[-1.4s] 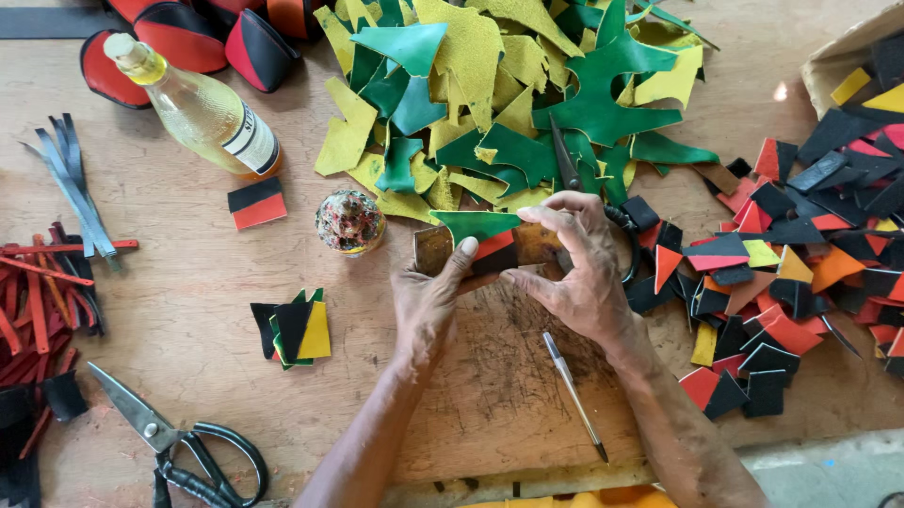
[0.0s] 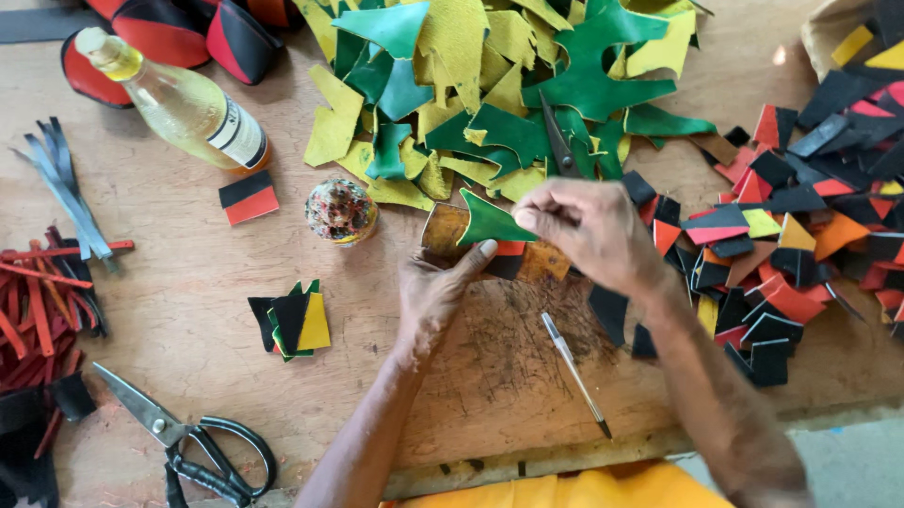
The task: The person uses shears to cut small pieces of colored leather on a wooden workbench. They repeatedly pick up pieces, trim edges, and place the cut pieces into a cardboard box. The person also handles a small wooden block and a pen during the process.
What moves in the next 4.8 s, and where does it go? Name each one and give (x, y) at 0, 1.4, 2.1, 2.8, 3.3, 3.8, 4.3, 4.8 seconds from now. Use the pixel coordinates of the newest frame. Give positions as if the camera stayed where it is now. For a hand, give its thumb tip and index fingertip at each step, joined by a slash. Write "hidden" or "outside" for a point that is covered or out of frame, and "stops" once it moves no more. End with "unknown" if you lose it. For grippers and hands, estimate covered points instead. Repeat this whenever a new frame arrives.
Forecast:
green leather piece: (489, 222) (498, 219) (519, 224) (499, 171) (501, 172) (515, 189) (497, 189) (492, 154)
red and black leather piece: (504, 258) (512, 260) (491, 298) stops
small wooden block: (494, 248) (505, 244) (508, 310) stops
dark shears with wrapped handles: (568, 167) (568, 167) (568, 167) (633, 232) (572, 270) (552, 274) (557, 269) (540, 265)
left hand: (491, 245)/(480, 227) (502, 250)/(489, 226) (514, 238)/(505, 218) (505, 196)/(495, 165) (517, 208)/(519, 181) (522, 213)/(510, 166) (517, 212)/(515, 203) (489, 185)/(477, 152)
right hand: (519, 222)/(518, 208) (524, 232)/(522, 211) (571, 217)/(590, 190) (582, 290)/(606, 280) (554, 333)/(540, 290) (529, 326)/(526, 289) (535, 325)/(530, 288) (521, 325)/(527, 297)

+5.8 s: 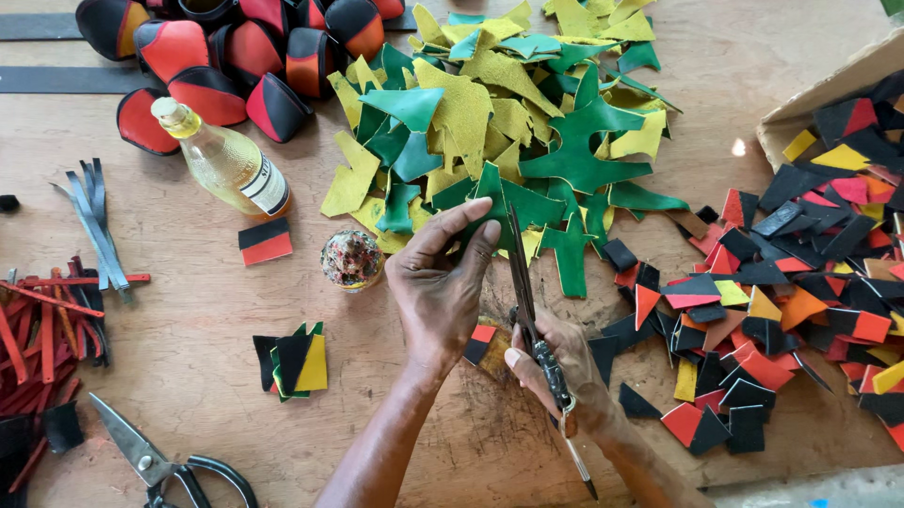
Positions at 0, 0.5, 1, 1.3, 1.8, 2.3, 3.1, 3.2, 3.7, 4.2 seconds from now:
green leather piece: (492, 198) (491, 196) (493, 194) (498, 197) (511, 207) (505, 209) (510, 270) (512, 288) (456, 302) (456, 309)
red and black leather piece: (480, 341) (480, 341) (480, 341) (480, 341) (480, 341) (480, 341) (480, 341) (480, 341) (480, 341) (457, 340)
small wooden block: (493, 353) (493, 353) (493, 353) (493, 353) (493, 353) (493, 353) (493, 353) (493, 353) (493, 353) (456, 327)
dark shears with wrapped handles: (525, 310) (525, 309) (528, 309) (530, 309) (537, 309) (533, 309) (570, 247) stops
left hand: (495, 230)/(485, 203) (496, 228)/(484, 201) (500, 230)/(488, 203) (502, 231)/(492, 203) (512, 246)/(503, 216) (509, 247)/(499, 221) (507, 282)/(490, 232) (509, 300)/(495, 245) (445, 331)/(403, 278) (447, 337)/(414, 293)
right hand: (507, 353)/(521, 347) (506, 357)/(522, 341) (511, 351)/(521, 341) (515, 350)/(521, 348) (514, 349)/(524, 336) (518, 346)/(526, 344) (576, 280)/(593, 239) (540, 291)/(538, 261) (479, 306)/(481, 290) (472, 320)/(475, 299)

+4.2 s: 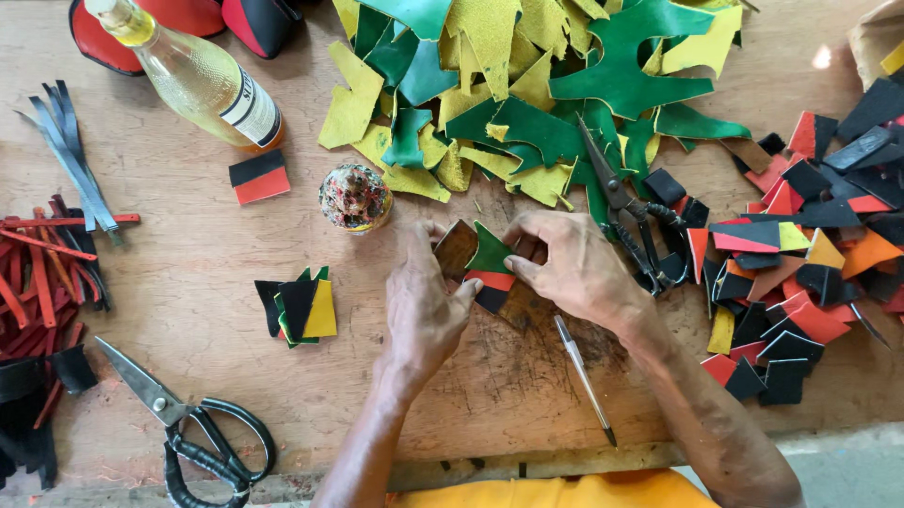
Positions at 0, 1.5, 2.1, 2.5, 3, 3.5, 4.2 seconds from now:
green leather piece: (489, 253) (508, 222) (500, 216) (506, 173) (500, 174) (500, 182) (527, 205)
red and black leather piece: (490, 289) (501, 255) (500, 252) (530, 214) (527, 210) (525, 215) (530, 230)
small wooden block: (489, 275) (499, 236) (494, 231) (508, 196) (514, 199) (510, 204) (518, 218)
left hand: (477, 282)/(441, 234) (493, 243)/(488, 210) (492, 231)/(477, 201) (505, 193)/(481, 162) (503, 195)/(484, 171) (501, 200)/(484, 188) (521, 219)/(500, 201)
right hand: (507, 265)/(510, 240) (512, 239)/(506, 201) (525, 202)/(510, 172) (548, 213)/(556, 140) (524, 245)/(541, 144) (584, 189)/(548, 158) (581, 182)/(535, 182)

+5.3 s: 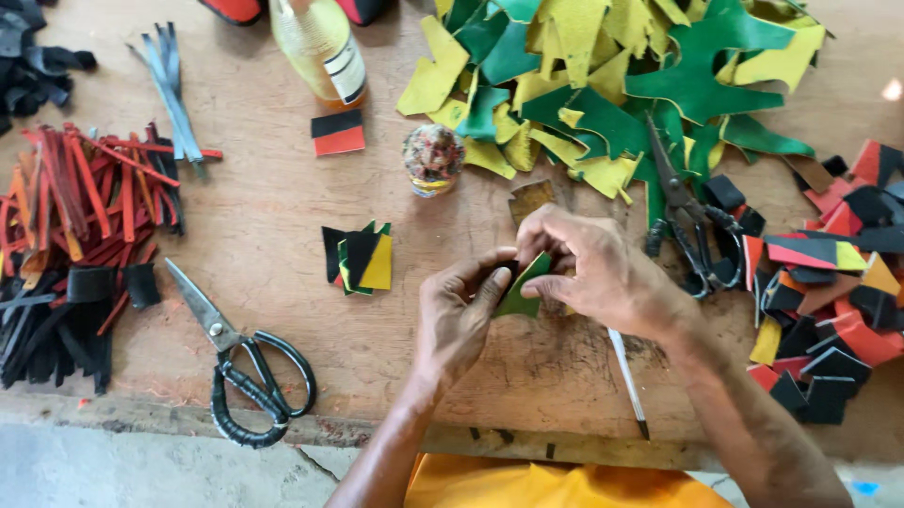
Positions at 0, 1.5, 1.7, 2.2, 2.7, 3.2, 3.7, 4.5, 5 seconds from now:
green leather piece: (524, 288) hidden (377, 266) stops
small wooden block: (535, 219) (535, 219) (535, 219) (535, 219) (535, 219) (535, 219) (535, 219) (567, 233) (571, 242)
red and black leather piece: hidden hidden hidden hidden (781, 246) (793, 211) (658, 253) (601, 239) (574, 224)
left hand: (507, 272)/(515, 252) (440, 278)/(428, 221) (517, 284)/(514, 228) (634, 297)/(670, 240) (700, 302)/(745, 215) (670, 255)/(673, 213) (640, 256)/(635, 219) (558, 222)/(538, 200) (569, 232)/(550, 198)
right hand: (521, 290)/(525, 250) (510, 291)/(485, 251) (563, 297)/(573, 288) (672, 309)/(671, 272) (780, 257)/(790, 227) (790, 225)/(812, 211) (668, 255)/(681, 231) (623, 230)/(616, 206) (635, 216)/(636, 189)

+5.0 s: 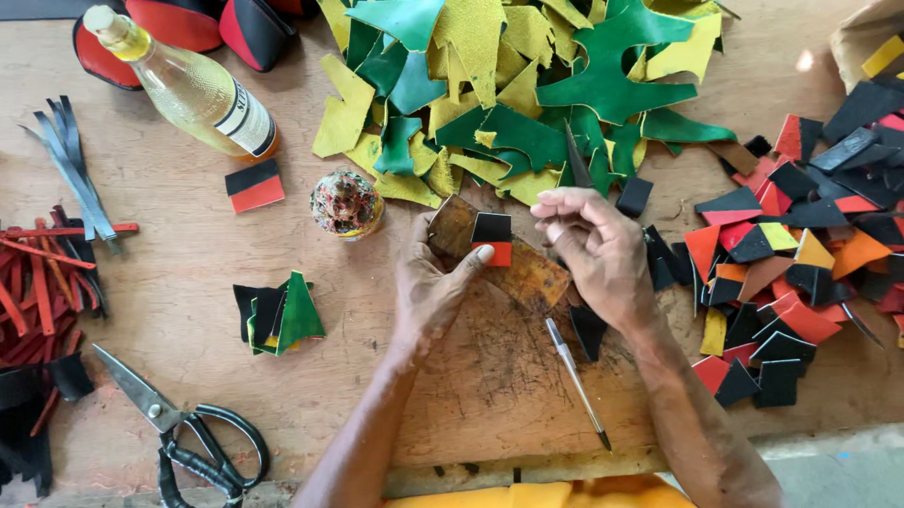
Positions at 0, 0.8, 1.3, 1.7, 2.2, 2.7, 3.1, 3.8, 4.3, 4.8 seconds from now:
small wooden block: (497, 255) (494, 237) (491, 233) (501, 228) (495, 230) (512, 297) stops
dark shears with wrapped handles: (583, 183) (583, 183) (583, 183) (583, 183) (583, 183) (583, 183) (603, 223) (583, 285) (564, 287) (565, 281)
red and black leather piece: (492, 240) (496, 242) (493, 246) (498, 248) (490, 245) (477, 244) (487, 242) (495, 212) (506, 205) (503, 203)
left hand: (488, 248)/(466, 216) (479, 246)/(475, 211) (481, 256)/(473, 208) (475, 250)/(481, 206) (480, 252)/(463, 209) (466, 252)/(417, 184) (494, 264)/(472, 229) (509, 238)/(494, 195) (523, 231)/(506, 172) (522, 225)/(506, 170)
right hand: (548, 225)/(545, 198) (509, 264)/(505, 204) (514, 262)/(498, 218) (523, 266)/(500, 217) (511, 274)/(498, 217) (583, 272)/(610, 235) (619, 279)/(622, 250) (570, 352)/(562, 325) (538, 347)/(552, 318) (541, 339)/(555, 328)

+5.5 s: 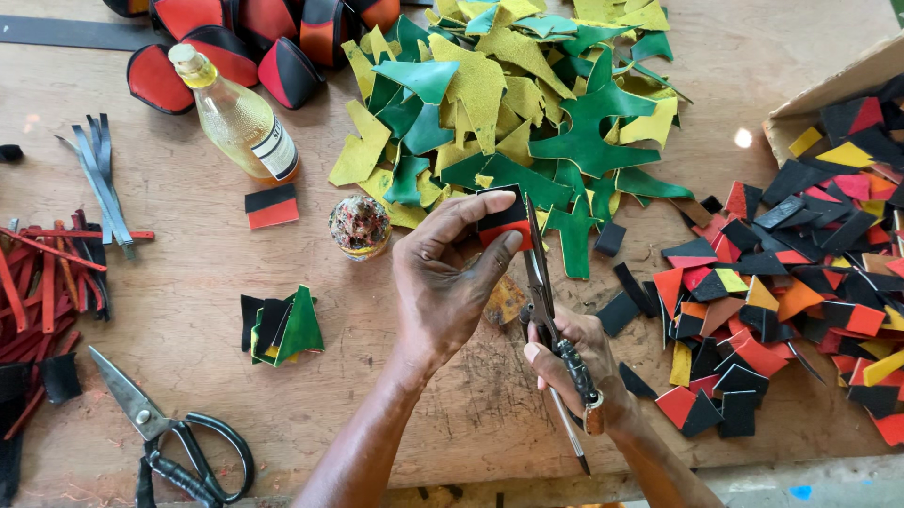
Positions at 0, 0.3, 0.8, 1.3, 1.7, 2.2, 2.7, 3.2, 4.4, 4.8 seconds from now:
small wooden block: (501, 299) (501, 299) (501, 299) (501, 299) (501, 299) (501, 299) (501, 299) (501, 299) (501, 299) (503, 262)
dark shears with wrapped handles: (542, 303) (542, 303) (549, 300) (545, 296) (546, 297) (543, 296) (544, 297) (548, 292) (625, 270) (625, 270)
red and black leather piece: (503, 220) (504, 220) (520, 234) (520, 235) (516, 232) (519, 235) (523, 234) (529, 234) (459, 268) (479, 277)
left hand: (517, 241)/(507, 197) (518, 242)/(509, 200) (533, 255)/(527, 210) (533, 258)/(527, 213) (529, 253)/(523, 213) (531, 257)/(526, 213) (532, 255)/(530, 211) (541, 255)/(537, 213) (459, 271)/(430, 225) (484, 269)/(456, 238)
right hand: (526, 348)/(536, 348) (529, 345)/(534, 345) (528, 341)/(538, 342) (526, 333)/(535, 349) (527, 350)/(533, 339) (525, 342)/(534, 343) (529, 349)/(537, 338) (529, 335)/(536, 348) (475, 294)/(505, 251) (497, 266)/(504, 245)

